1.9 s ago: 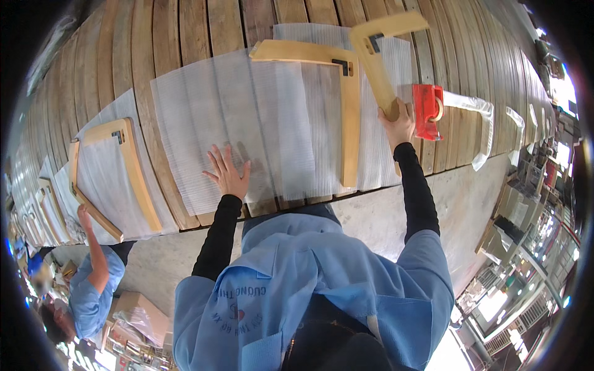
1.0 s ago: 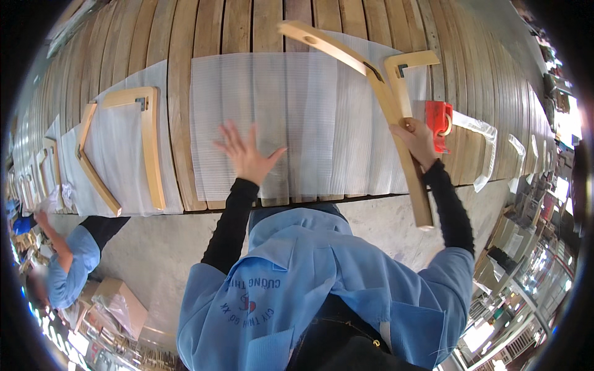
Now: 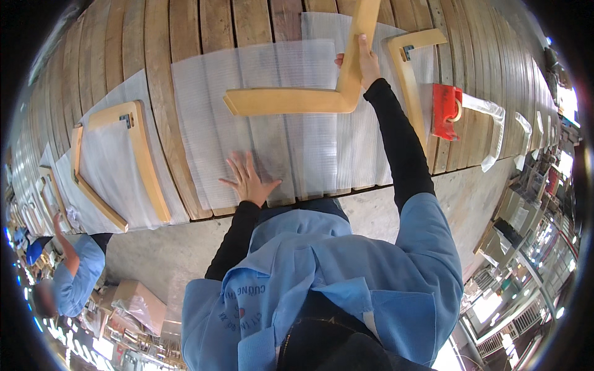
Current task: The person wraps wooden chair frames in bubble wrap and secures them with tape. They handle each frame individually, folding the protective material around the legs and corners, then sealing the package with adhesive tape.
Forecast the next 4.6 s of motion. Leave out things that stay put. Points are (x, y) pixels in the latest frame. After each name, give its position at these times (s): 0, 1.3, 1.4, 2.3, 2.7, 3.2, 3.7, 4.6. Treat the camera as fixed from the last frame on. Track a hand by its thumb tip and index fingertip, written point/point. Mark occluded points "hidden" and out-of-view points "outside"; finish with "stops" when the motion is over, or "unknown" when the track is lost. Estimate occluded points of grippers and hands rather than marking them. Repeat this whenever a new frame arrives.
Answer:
L-shaped wooden chair frame: (347, 93) (330, 91) (330, 91) (334, 65) (332, 70) (332, 69) (334, 60) (307, 75)
L-shaped wooden chair frame: (406, 74) (406, 74) (406, 74) (406, 74) (406, 74) (406, 74) (406, 74) (410, 62)
white translucent wrapping sheet: (258, 128) (267, 125) (267, 125) (271, 114) (273, 110) (279, 125) (281, 127) (279, 138)
left hand: (279, 178)/(246, 151) (285, 60)/(285, 56) (287, 70)/(287, 62) (265, 146)/(271, 127) (277, 139)/(284, 130) (292, 88)/(303, 63) (295, 89)/(304, 65) (271, 112)/(280, 83)
right hand: (363, 35)/(346, 48) (312, 51)/(317, 30) (311, 55)/(314, 46) (334, 86)/(330, 80) (330, 92)/(325, 89) (336, 101)/(322, 89) (377, 95)/(387, 81) (403, 85)/(416, 77)

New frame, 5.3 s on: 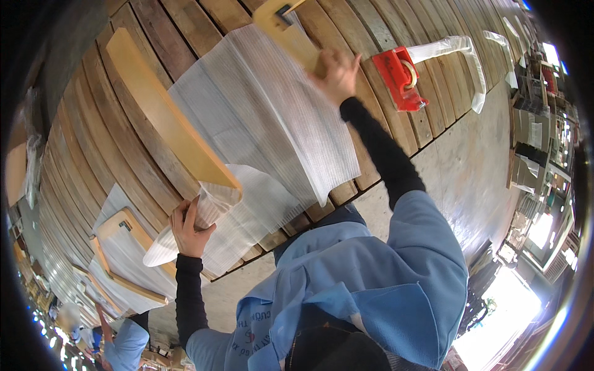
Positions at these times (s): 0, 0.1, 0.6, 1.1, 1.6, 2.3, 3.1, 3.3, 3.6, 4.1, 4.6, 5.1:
L-shaped wooden chair frame: (206, 167) (211, 164) (227, 169) (233, 242) (285, 174) (263, 158) (256, 190) (253, 189) (255, 182) (260, 201) (255, 196) (247, 206)
L-shaped wooden chair frame: (292, 39) (320, 30) (333, 38) (345, 64) stops
white translucent wrapping sheet: (232, 213) (235, 213) (234, 215) (228, 264) (275, 250) (244, 248) (232, 250) (229, 249) (229, 248) (226, 251) (248, 240) (217, 247)
white translucent wrapping sheet: (269, 116) (269, 116) (269, 116) (269, 116) (269, 116) (291, 143) (279, 143) (265, 163) (272, 148) (261, 154) (271, 152) (268, 163)
left hand: (209, 225)/(197, 198) (214, 224)/(201, 196) (224, 235)/(212, 205) (228, 298)/(211, 275) (274, 215)/(268, 191) (280, 221)/(274, 202) (261, 225)/(252, 207) (258, 222)/(250, 205) (258, 223)/(254, 206) (258, 223)/(242, 205) (247, 218)/(239, 203) (254, 218)/(236, 211)
right hand: (307, 73)/(320, 54) (327, 58)/(339, 41) (336, 55)/(351, 42) (230, 215)/(216, 218) (309, 220)/(289, 245) (210, 170)/(202, 151) (271, 116)/(274, 94) (240, 144)/(248, 126) (207, 185)/(219, 174) (247, 175)/(253, 173) (287, 171)/(293, 170) (242, 188)/(253, 180)

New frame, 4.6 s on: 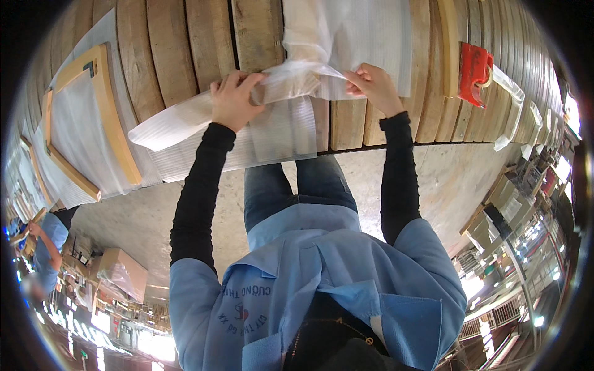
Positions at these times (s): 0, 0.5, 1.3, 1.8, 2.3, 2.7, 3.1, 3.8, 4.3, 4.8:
L-shaped wooden chair frame: (449, 32) (449, 32) (449, 32) (449, 32) outside (340, 9) (297, 85) (302, 62) (295, 56) (270, 59)
white translucent wrapping sheet: (246, 134) (204, 123) (225, 123) (226, 143) stops
white translucent wrapping sheet: (343, 42) (350, 42) (359, 40) (369, 31) stops
left hand: (258, 106)/(262, 80) (276, 104)/(263, 81) (309, 116)/(310, 89) (306, 97)/(303, 102) (309, 97)/(308, 100) (317, 117)/(311, 91) (322, 118)/(311, 92) (310, 145)/(303, 133) (302, 124)/(284, 112) (300, 113)/(293, 105)
right hand: (348, 71)/(352, 76) (288, 56)/(303, 59) (326, 0)/(335, 2) (391, 13)/(420, 17) (448, 28)/(460, 25) (439, 34)/(439, 4) (331, 22)/(308, 17) (299, 15)/(267, 3) (255, 94)/(247, 83) (221, 94)/(228, 87)

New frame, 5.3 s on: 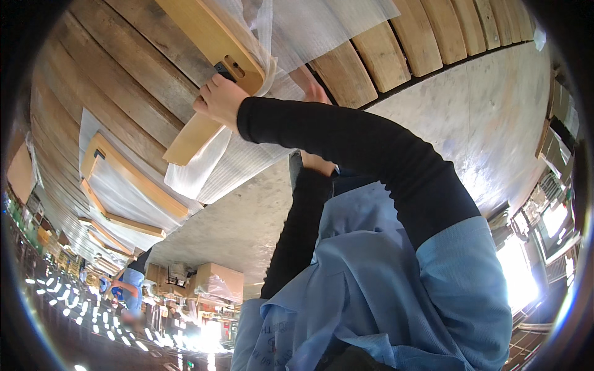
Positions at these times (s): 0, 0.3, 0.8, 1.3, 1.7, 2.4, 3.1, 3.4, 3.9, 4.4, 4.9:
L-shaped wooden chair frame: hidden hidden hidden hidden hidden hidden (193, 29) (228, 20) (222, 43) (223, 28) (224, 16)
L-shaped wooden chair frame: (232, 56) (238, 55) (238, 55) (238, 55) (223, 28) (237, 26) (232, 2) (261, 4) (252, 5) outside outside
white translucent wrapping sheet: (227, 162) (227, 162) (235, 160) (188, 120) (179, 124) (187, 131) (239, 203) (320, 190) (362, 38) (283, 29) (216, 48)
left hand: (325, 115)/(317, 100) (253, 179)/(258, 178) (254, 179)/(272, 169) (195, 170)/(196, 157) (228, 108)/(217, 100) (209, 134)/(215, 123) (215, 107)/(208, 83) (288, 121)/(282, 100) (367, 120)/(367, 95) (284, 128)/(192, 48) (295, 114)/(249, 37)
right hand: (217, 108)/(204, 98) (256, 140)/(230, 125) (328, 127)/(320, 126) (212, 21)/(203, 8) (235, 117)/(206, 101) (239, 110)/(206, 94) (282, 104)/(238, 74) (295, 99)/(255, 59) (311, 92)/(313, 27) (280, 85)/(272, 25) (286, 88)/(257, 26)

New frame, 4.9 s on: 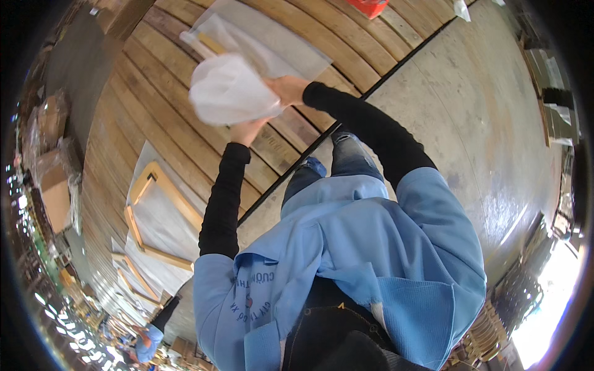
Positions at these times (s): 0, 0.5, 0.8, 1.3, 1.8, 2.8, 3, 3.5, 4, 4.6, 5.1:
L-shaped wooden chair frame: (237, 84) (235, 81) (240, 78) (240, 60) (250, 23) (227, 67) (229, 96) hidden hidden hidden hidden
L-shaped wooden chair frame: (219, 51) (246, 80) (257, 74) (260, 59) (261, 28) (257, 64) (248, 94) (250, 118) (268, 99) (265, 106) (269, 97)
white translucent wrapping sheet: (232, 91) (242, 131) (222, 143) (192, 118) (184, 44) (179, 124) (196, 171) (220, 175) (248, 157) (248, 168) (227, 174)
white translucent wrapping sheet: (265, 42) (265, 42) (265, 42) (265, 42) (265, 42) (274, 61) (268, 74) (278, 86) (292, 72) (249, 104) (229, 82)
left hand: (277, 122)/(246, 85) (262, 130)/(236, 116) (265, 136)/(241, 127) (259, 103)/(239, 96) (255, 43)/(229, 36) (186, 127)/(169, 127) (219, 168)/(193, 158) (211, 178)/(215, 177) (238, 161)/(243, 161) (217, 100)/(219, 99) (253, 61)/(231, 85)
right hand: (275, 117)/(253, 84) (375, 3)/(376, 2) (381, 2)/(377, 4) (368, 26)/(367, 26) (276, 46)/(284, 33) (298, 47)/(313, 37) (300, 70)/(307, 62) (298, 69)/(307, 63) (307, 55)/(314, 49) (238, 156)/(226, 142) (247, 168)/(240, 160)

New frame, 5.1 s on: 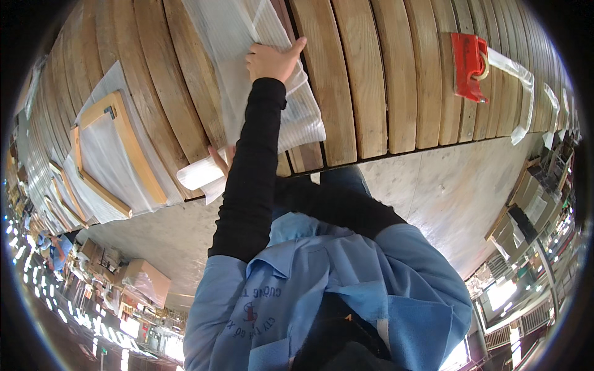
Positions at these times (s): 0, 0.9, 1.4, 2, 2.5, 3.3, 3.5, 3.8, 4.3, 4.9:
L-shaped wooden chair frame: (292, 93) (242, 115) (187, 192) (193, 177) (196, 121) (247, 192) (237, 195) (235, 157) (245, 197) (263, 158)
white translucent wrapping sheet: (204, 174) (258, 182) (245, 131) (248, 122) (284, 82) (188, 132) (300, 119) (307, 122) (306, 141) (319, 109)
white translucent wrapping sheet: (255, 42) (224, 48) (121, 156) (139, 163) (91, 167) (219, 252) (198, 249) (158, 209) (184, 249) (196, 213)
left hand: (303, 44)/(255, 49) (212, 78)/(230, 74) (135, 174)/(166, 118) (134, 173)/(147, 111) (277, 156)/(259, 86) (301, 155)/(293, 123) (290, 132)/(299, 116) (271, 175)/(272, 133) (304, 165)/(268, 141) (297, 140)/(253, 126)
right hand: (230, 177)/(225, 160) (250, 159)/(257, 92) (241, 192)/(211, 165) (267, 182)/(257, 151) (310, 127)/(312, 101) (308, 147)/(291, 141) (316, 177)/(309, 153) (277, 208)/(294, 149) (302, 186)/(302, 160) (472, 72)/(464, 70)

